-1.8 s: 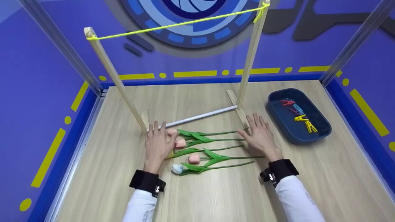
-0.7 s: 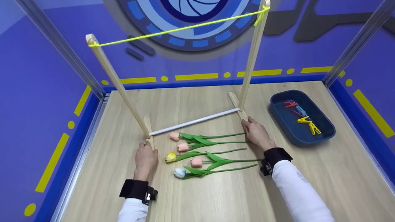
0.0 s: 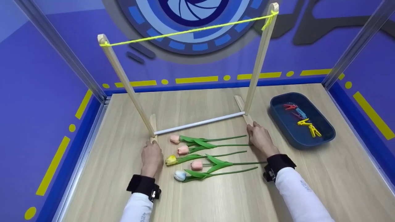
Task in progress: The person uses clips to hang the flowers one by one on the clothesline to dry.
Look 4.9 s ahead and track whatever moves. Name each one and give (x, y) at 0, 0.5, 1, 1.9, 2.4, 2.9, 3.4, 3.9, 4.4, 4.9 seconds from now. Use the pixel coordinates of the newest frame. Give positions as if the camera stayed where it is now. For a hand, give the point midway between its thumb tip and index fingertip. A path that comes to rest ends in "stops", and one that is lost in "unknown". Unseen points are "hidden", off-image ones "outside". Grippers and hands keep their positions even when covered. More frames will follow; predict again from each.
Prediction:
wooden clothesline rack with yellow string: (199, 123) (204, 123) (208, 125) stops
left hand: (160, 148) (164, 145) (166, 144) stops
right hand: (251, 132) (256, 137) (259, 138) (261, 143) (260, 143) (262, 140) (274, 129) (286, 130) (283, 131) (278, 130)

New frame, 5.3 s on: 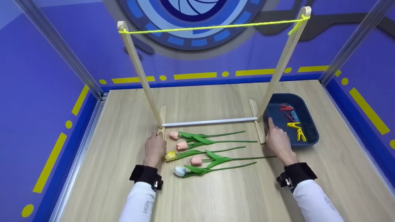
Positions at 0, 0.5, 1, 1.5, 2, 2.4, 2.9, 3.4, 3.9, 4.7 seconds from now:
yellow clothespin: (301, 134) hidden hidden hidden (285, 129) (286, 129) (286, 129) (287, 124) (279, 120) (260, 124)
right hand: (271, 126) (278, 124) (295, 133) (291, 136) (284, 133) (287, 137) (290, 137) (290, 129) (281, 124) (256, 127)

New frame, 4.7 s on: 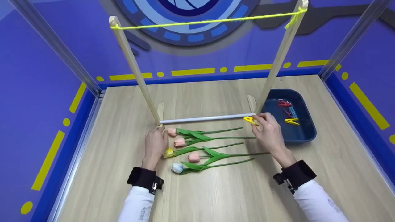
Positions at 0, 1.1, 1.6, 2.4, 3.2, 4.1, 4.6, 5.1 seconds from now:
yellow clothespin: (250, 120) (222, 132) (220, 136) (218, 135) (219, 136) (220, 137) (226, 134) (228, 135)
left hand: (169, 131) (215, 133) (218, 137) (215, 138) (215, 140) (215, 140) (205, 136) (199, 133)
right hand: (253, 123) (227, 134) (223, 137) (222, 138) (222, 140) (224, 141) (231, 139) (232, 139)

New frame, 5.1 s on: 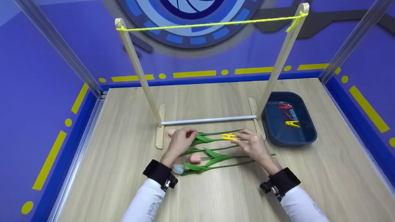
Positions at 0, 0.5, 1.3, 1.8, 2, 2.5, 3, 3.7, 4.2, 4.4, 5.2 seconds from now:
pink tulip: (201, 134) (201, 134) (200, 134) (199, 134) (198, 131) (198, 123) (193, 115) (188, 109) (179, 101) (176, 96) (160, 82)
left hand: (200, 134) (202, 132) (206, 140) (204, 136) (205, 133) (205, 124) (198, 116) (193, 112) (185, 104) (181, 101) (168, 89)

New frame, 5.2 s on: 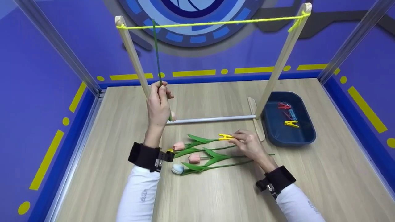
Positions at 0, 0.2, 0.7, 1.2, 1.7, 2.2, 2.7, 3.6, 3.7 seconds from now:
yellow clothespin: (226, 137) (226, 135) (225, 133) (226, 112) (221, 88) (206, 65) (184, 43) (161, 27) (160, 27)
right hand: (231, 141) (231, 139) (230, 136) (232, 116) (228, 92) (213, 70) (192, 47) (169, 29) (169, 28)

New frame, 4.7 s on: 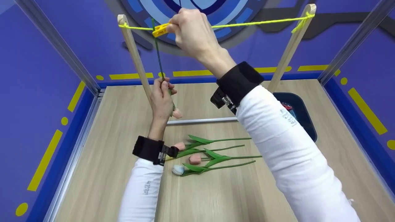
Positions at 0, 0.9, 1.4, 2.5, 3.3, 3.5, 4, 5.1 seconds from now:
left hand: (170, 84) (171, 83) (170, 84) (169, 93) (181, 105) (184, 108) (186, 112) (196, 124)
right hand: (170, 30) (167, 35) (175, 29) (203, 87) (236, 112) (246, 115) (274, 119) (283, 127)

